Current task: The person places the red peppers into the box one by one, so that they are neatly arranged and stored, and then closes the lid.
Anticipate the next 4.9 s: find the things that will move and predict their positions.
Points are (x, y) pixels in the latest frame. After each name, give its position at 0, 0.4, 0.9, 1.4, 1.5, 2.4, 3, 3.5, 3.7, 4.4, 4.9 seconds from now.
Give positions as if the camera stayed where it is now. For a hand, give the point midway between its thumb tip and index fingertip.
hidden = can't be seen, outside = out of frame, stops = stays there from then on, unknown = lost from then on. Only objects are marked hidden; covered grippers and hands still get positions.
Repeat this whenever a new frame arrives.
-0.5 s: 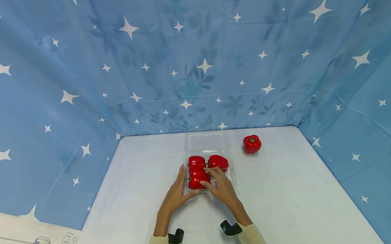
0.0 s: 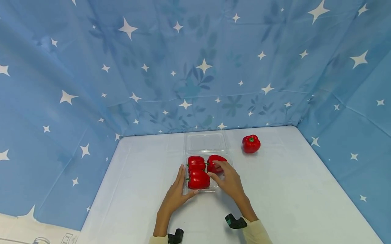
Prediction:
red bell pepper: (251, 144) (251, 144) (251, 144) (251, 144) (251, 144) (252, 143) (253, 143) (252, 145) (253, 145) (251, 146) (245, 149)
right hand: (214, 170) (225, 162) (242, 156) (251, 152) (252, 151) (257, 146) (258, 146) (258, 146) (259, 146) (256, 144) (251, 148)

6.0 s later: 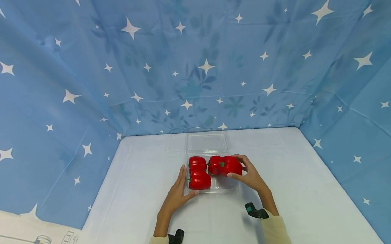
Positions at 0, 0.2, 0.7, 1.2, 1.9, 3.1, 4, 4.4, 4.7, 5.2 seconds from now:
red bell pepper: (231, 166) (228, 170) (226, 176) (225, 178) stops
right hand: (233, 166) (231, 170) (227, 175) (224, 177) (225, 177) (224, 176) (240, 147) (239, 144) (235, 145) (234, 143)

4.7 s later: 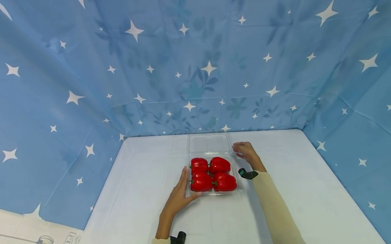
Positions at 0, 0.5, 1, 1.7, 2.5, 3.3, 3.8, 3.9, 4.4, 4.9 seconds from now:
left hand: (196, 181) (196, 181) (197, 181) (196, 181) (184, 178) (189, 185) (188, 185) (188, 185) (189, 186) (192, 185)
right hand: (237, 146) (237, 145) (237, 141) (242, 149) (241, 159) (244, 173) (244, 192) stops

